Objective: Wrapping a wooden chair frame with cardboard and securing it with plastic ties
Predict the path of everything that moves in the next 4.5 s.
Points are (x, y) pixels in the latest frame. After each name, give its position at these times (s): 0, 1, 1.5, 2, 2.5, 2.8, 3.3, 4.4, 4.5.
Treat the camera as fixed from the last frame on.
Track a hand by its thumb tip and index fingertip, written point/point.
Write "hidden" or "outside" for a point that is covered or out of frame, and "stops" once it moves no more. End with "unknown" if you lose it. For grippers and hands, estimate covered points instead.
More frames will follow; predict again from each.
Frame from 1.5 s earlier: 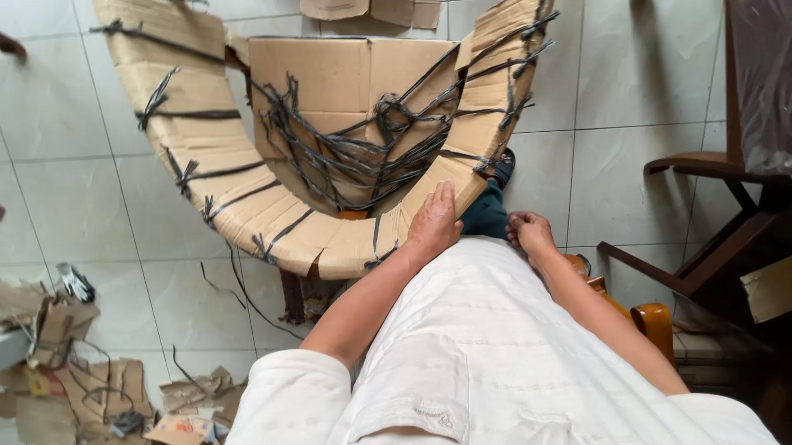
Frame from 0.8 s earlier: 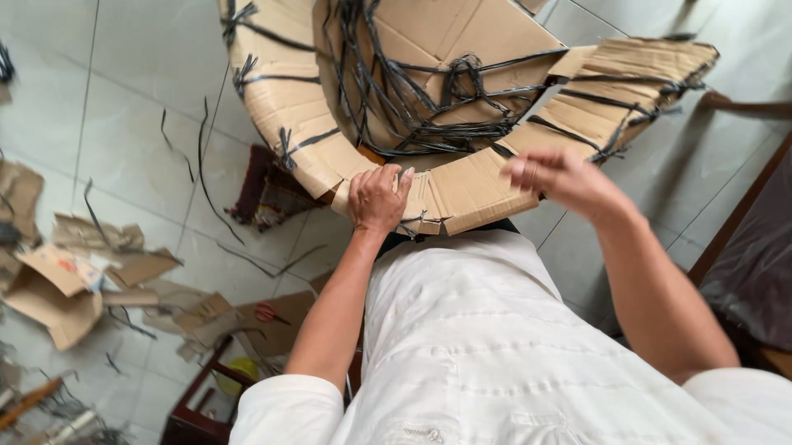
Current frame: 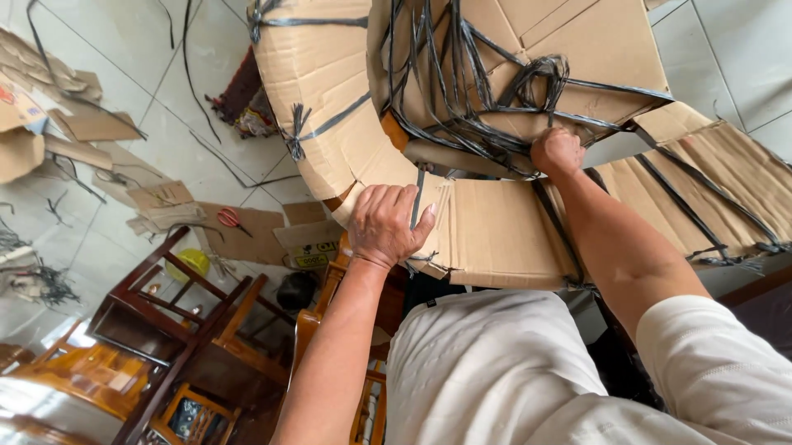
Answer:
black plastic tie: hidden hidden hidden (466, 81) (463, 78) (500, 125) (483, 287) (556, 367) (560, 360)
long knotted black plastic strand: (548, 93) (561, 82) (579, 40) stops
left hand: (432, 209)/(414, 192) (429, 221)/(414, 216) (423, 213)/(407, 206) (418, 214)/(406, 202) (424, 228)/(413, 214) (439, 226)/(429, 212) (451, 229)/(463, 259) (610, 324)/(602, 335) (618, 324)/(607, 334)
right hand: (538, 139)/(555, 138) (592, 90)/(594, 72) (484, 121)/(470, 119) (453, 107)/(465, 105) (452, 108)/(454, 112) (492, 153)/(486, 156) (508, 304)/(502, 298) (541, 394)/(524, 385) (542, 380)/(529, 371)

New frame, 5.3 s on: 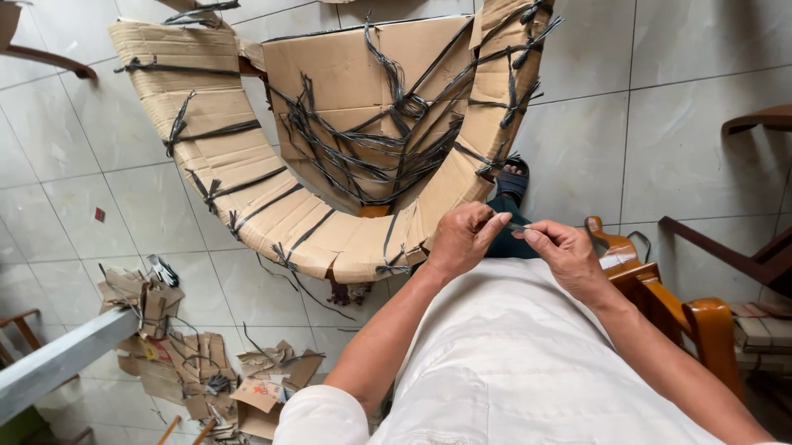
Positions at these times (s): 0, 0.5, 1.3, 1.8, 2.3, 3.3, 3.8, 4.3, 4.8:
black plastic tie: (516, 229) (515, 210) (483, 196) (417, 165) (426, 178) (465, 213) (467, 207) (467, 213) (458, 207)
left hand: (506, 216)/(493, 232) (429, 177)/(432, 180) (431, 169)/(427, 174) (363, 130)/(369, 135) (376, 145)/(380, 150) (455, 220)/(461, 204) (456, 200)/(461, 199) (472, 221)/(480, 220) (465, 207)/(465, 213)
right hand: (524, 227)/(517, 229) (533, 221)/(531, 222) (454, 187)/(447, 183) (488, 214)/(481, 223) (515, 230)/(511, 239) (469, 214)/(459, 219) (491, 229)/(496, 224) (468, 212)/(469, 225) (476, 226)/(475, 218)

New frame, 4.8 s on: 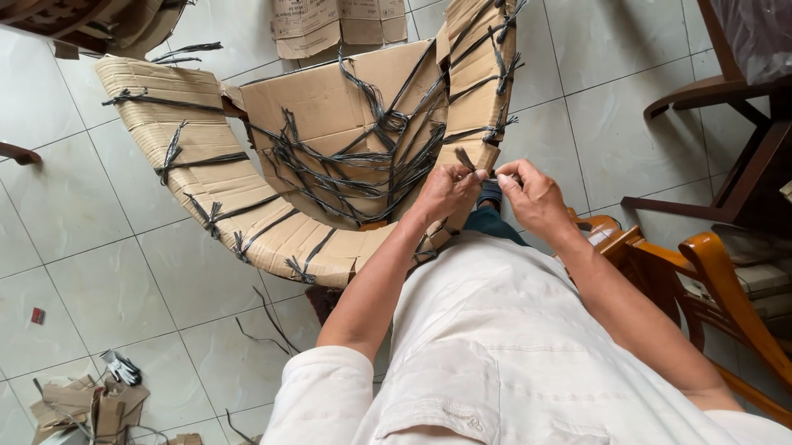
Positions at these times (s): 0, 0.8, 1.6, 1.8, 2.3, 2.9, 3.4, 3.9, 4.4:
black plastic tie: (478, 172) (502, 182) (488, 169) (481, 169) (482, 168) (482, 177) (471, 188) stops
left hand: (483, 174)/(482, 182) (486, 185)/(484, 182) (489, 175)/(485, 185) (482, 174)/(480, 183) (487, 176)/(477, 186) (481, 158)/(478, 176) (476, 162)/(466, 156) (473, 200)/(461, 185) (452, 184)/(446, 198)
right hand: (503, 179)/(499, 174) (535, 180)/(528, 167) (504, 177)/(498, 167) (493, 179)/(494, 167) (494, 184)/(494, 178) (483, 184)/(488, 176) (477, 191)/(473, 195) (477, 182)/(471, 181) (502, 184)/(499, 188)

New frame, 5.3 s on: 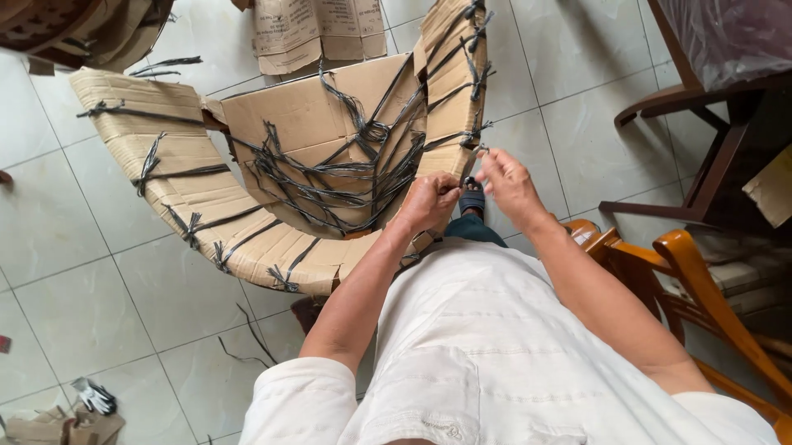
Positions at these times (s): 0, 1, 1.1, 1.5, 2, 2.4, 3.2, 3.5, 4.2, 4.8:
black plastic tie: (464, 177) (443, 162) (443, 163) (448, 162) (451, 170) (444, 161) (448, 186) (446, 185) (437, 176) (437, 176)
left hand: (461, 190)/(463, 187) (460, 176)/(462, 181) (458, 177)/(459, 182) (457, 179)/(454, 179) (453, 191)/(449, 164) (454, 188)/(451, 166) (452, 194)/(446, 189) (448, 194)/(445, 196) (410, 241)/(390, 233) (305, 258)/(294, 255)
right hand: (486, 157)/(478, 155) (461, 185)/(455, 174) (463, 186)/(456, 179) (465, 188)/(462, 181) (461, 183)/(458, 178) (459, 186)/(455, 186) (454, 189)/(453, 190) (454, 189)/(457, 188) (522, 198)/(528, 199) (531, 214)/(536, 214)

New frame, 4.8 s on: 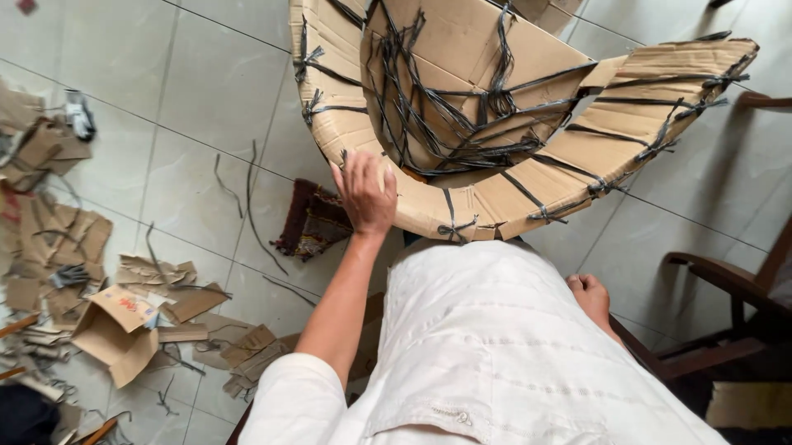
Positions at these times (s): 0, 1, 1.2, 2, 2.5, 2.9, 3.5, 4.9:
black plastic tie: hidden hidden (421, 136) (427, 109) (473, 150) (440, 203) (458, 179) (394, 197)
left hand: (388, 169)/(379, 159) (363, 152)/(356, 136) (360, 150)/(356, 136) (371, 156)/(366, 142) (419, 167)/(458, 186) (353, 159)/(371, 169) (337, 163)/(353, 161) (352, 198)/(368, 188)
right hand: (571, 278)/(572, 280) (418, 165)/(414, 159) (417, 165)/(414, 155) (440, 132)/(431, 114) (492, 178)/(482, 159) (507, 196)/(500, 184) (543, 149)/(546, 130) (420, 193)/(419, 209)

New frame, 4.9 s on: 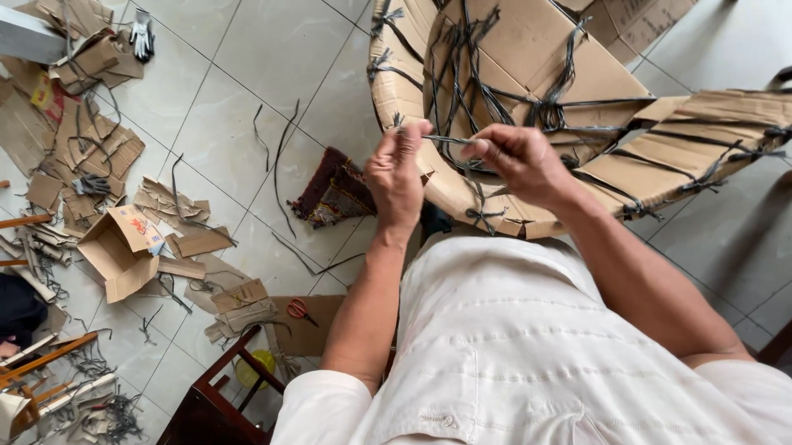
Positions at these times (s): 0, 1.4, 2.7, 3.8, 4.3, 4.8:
black plastic tie: (448, 140) (453, 142) (446, 138) (398, 163) (402, 163) (437, 152)
left hand: (410, 128)/(424, 126) (425, 198)/(427, 206) (376, 169)/(384, 168) (406, 155)/(415, 179) (400, 158)/(414, 162) (407, 159)/(410, 164)
right hand: (472, 143)/(466, 160) (468, 137)/(466, 141) (505, 123)/(505, 143) (410, 154)/(409, 143) (411, 147)/(417, 155) (484, 121)/(477, 130)

